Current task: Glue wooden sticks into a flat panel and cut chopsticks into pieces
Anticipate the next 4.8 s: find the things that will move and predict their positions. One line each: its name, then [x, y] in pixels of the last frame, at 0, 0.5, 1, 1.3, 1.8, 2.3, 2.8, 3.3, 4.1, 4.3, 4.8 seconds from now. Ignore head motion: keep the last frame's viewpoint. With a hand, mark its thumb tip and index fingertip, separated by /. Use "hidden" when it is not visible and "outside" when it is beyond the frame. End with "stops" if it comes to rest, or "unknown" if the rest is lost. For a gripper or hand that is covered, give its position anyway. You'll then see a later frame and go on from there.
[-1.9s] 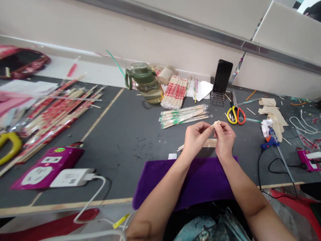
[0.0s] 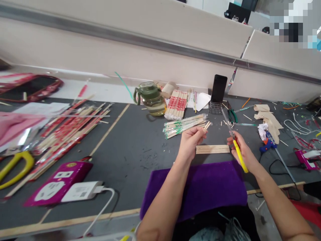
yellow and red handled scissors: [234, 139] [217, 141] [218, 137] [219, 135] [223, 136] [226, 136] stops
wooden chopstick: [205, 130] [205, 131] [205, 132] [204, 132] [206, 135] [205, 135] [206, 136] stops
wooden chopstick: [203, 129] [203, 130] [203, 131] [203, 130] [205, 134] [204, 134] [205, 135] [201, 134] stops
left hand: [207, 129]/[206, 133] [207, 133]/[206, 138] [206, 135]/[207, 135] [204, 136]/[206, 138] [207, 137]/[208, 139] [206, 136]/[207, 140] [207, 136]/[207, 140] [211, 134]/[208, 137] [210, 136]/[209, 137] [212, 137]/[207, 139] [211, 137]/[207, 142]
right hand: [231, 149]/[230, 133] [215, 149]/[215, 137] [214, 149]/[214, 137] [212, 151]/[212, 138] [211, 154]/[212, 142] [212, 152]/[212, 142] stops

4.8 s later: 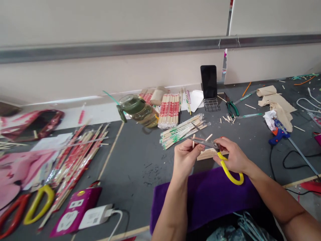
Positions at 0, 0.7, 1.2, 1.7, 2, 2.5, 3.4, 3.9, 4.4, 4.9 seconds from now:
yellow and red handled scissors: [218, 150] [218, 150] [219, 148] [230, 135] [242, 129] [229, 135] [220, 146] stops
wooden chopstick: [203, 143] [203, 144] [204, 142] [208, 128] [225, 117] [204, 132] [195, 146] stops
wooden chopstick: [194, 143] [194, 145] [195, 143] [182, 143] [176, 147] [181, 141] stops
left hand: [206, 143]/[204, 149] [205, 143]/[205, 149] [208, 142]/[205, 146] [183, 139]/[186, 131] [195, 135]/[198, 132] [212, 142]/[216, 137] [203, 140]/[210, 141] [205, 140]/[211, 144] [205, 139]/[210, 142] [205, 138]/[207, 143]
right hand: [216, 159]/[212, 149] [215, 159]/[212, 147] [216, 157]/[212, 147] [222, 141]/[225, 132] [231, 133]/[235, 125] [220, 140]/[221, 132] [217, 153]/[213, 140] [218, 154]/[214, 143] [217, 152]/[213, 140] [216, 152]/[214, 143]

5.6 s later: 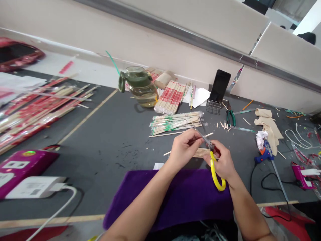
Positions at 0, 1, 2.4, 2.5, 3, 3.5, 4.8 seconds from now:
left hand: [202, 138]/[203, 142] [201, 139]/[205, 142] [202, 140]/[206, 143] [202, 140]/[204, 142] [203, 141]/[207, 145] [202, 141]/[206, 141] [204, 143]/[208, 147]
right hand: [204, 157]/[205, 148] [203, 157]/[205, 145] [205, 157]/[205, 146] [204, 157]/[205, 146] [205, 157]/[204, 145] [205, 155]/[207, 139] [211, 155]/[206, 143]

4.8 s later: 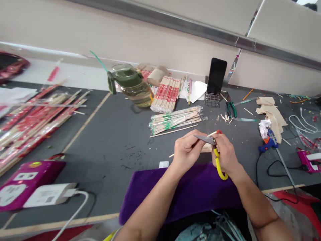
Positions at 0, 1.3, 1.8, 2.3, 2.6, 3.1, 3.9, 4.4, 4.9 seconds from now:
wooden chopstick: [194, 143] [201, 138] stops
left hand: [204, 138]/[209, 142] [203, 137]/[206, 140] stops

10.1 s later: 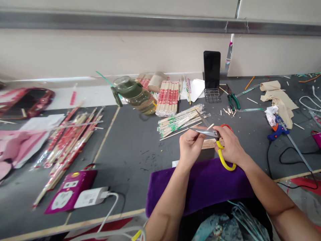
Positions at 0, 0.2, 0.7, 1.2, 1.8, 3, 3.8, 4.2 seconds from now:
left hand: [206, 132]/[209, 134] [206, 132]/[209, 133] [205, 131]/[207, 132] [207, 132]/[208, 133] [206, 132]/[209, 133] [208, 131]/[209, 133] [209, 131]/[209, 134] [211, 127]/[213, 130]

